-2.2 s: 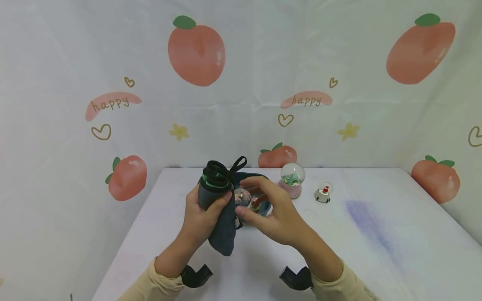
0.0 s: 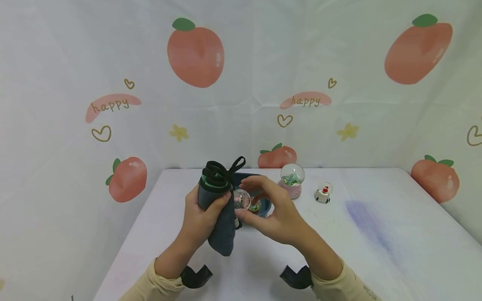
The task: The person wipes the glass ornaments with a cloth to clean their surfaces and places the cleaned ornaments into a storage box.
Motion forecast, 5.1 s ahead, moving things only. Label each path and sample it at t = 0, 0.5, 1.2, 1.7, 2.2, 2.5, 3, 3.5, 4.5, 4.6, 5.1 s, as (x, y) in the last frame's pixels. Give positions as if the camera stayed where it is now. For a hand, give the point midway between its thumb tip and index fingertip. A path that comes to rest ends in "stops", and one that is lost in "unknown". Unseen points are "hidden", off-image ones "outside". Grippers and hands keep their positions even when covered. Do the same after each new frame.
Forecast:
rolled dark blue-gray cloth: (218, 207) (218, 206) (218, 207) (218, 207) (217, 206) (208, 203) (197, 199) (192, 199) (197, 199) (196, 199) (193, 195)
small snow globe with bright pink base: (241, 200) (240, 200) (240, 199) (240, 199) (238, 199) (231, 194) (229, 189) (229, 198) (228, 202) stops
left hand: (224, 191) (224, 191) (223, 191) (223, 191) (222, 190) (211, 187) (200, 182) (197, 181) (202, 182) (201, 182) (197, 180)
right hand: (237, 201) (237, 202) (237, 200) (237, 200) (236, 207) (239, 196) (234, 189) (227, 198) (229, 201) (233, 199) (285, 170)

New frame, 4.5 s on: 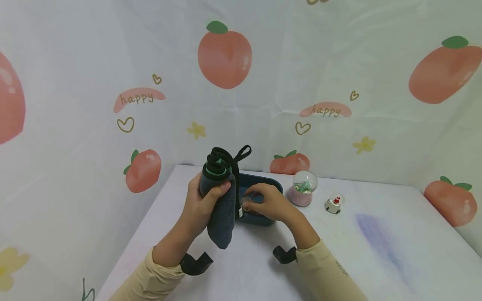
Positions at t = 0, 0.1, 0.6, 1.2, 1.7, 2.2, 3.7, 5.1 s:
rolled dark blue-gray cloth: (219, 197) (218, 197) (216, 193) (217, 195) (215, 196) (217, 197) (227, 204) (237, 216)
small white-based snow globe with red figure: (334, 203) (334, 203) (334, 203) (334, 203) (335, 202) (336, 202) (288, 188) (261, 214)
left hand: (225, 181) (224, 181) (221, 179) (224, 180) (224, 183) (225, 184) (235, 190) (249, 206)
right hand: (243, 201) (247, 200) (301, 177) (343, 192) (335, 201) (332, 204) (291, 193) (257, 220)

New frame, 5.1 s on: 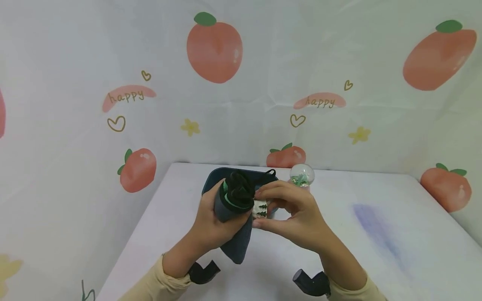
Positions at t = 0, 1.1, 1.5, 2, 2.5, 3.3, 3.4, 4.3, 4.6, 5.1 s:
left hand: (246, 202) (242, 197) (240, 194) stops
right hand: (255, 215) (255, 207) (251, 209) (257, 206) (256, 205) (253, 209) (253, 211) (253, 208) stops

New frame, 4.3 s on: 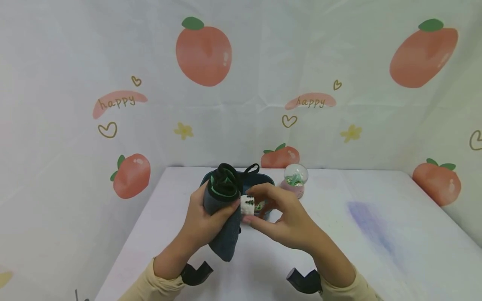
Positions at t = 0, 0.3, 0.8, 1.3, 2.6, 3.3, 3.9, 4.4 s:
small white-based snow globe with red figure: (246, 205) (246, 203) (245, 204) (246, 202) (260, 194) (251, 202) (246, 200) (244, 201)
right hand: (244, 210) (244, 206) (243, 207) (243, 208) (259, 196) (245, 204) (250, 196) (246, 209)

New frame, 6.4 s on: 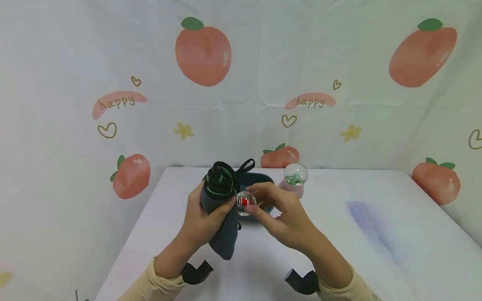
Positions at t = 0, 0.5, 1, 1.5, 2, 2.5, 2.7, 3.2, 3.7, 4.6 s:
rolled dark blue-gray cloth: (221, 208) (222, 210) (221, 210) (221, 214) (221, 218) (220, 221) (221, 221) (222, 230) (218, 224) (218, 221)
small white-based snow globe with red figure: (246, 203) (243, 205) (242, 205) (243, 207) (243, 211) (244, 215) (245, 216) (249, 222) (244, 218) (244, 215)
left hand: (229, 193) (230, 197) (230, 197) (230, 198) (230, 203) (230, 206) (231, 206) (232, 214) (227, 205) (227, 203)
right hand: (245, 204) (240, 210) (239, 212) (240, 215) (242, 219) (242, 223) (243, 224) (245, 224) (240, 224) (239, 220)

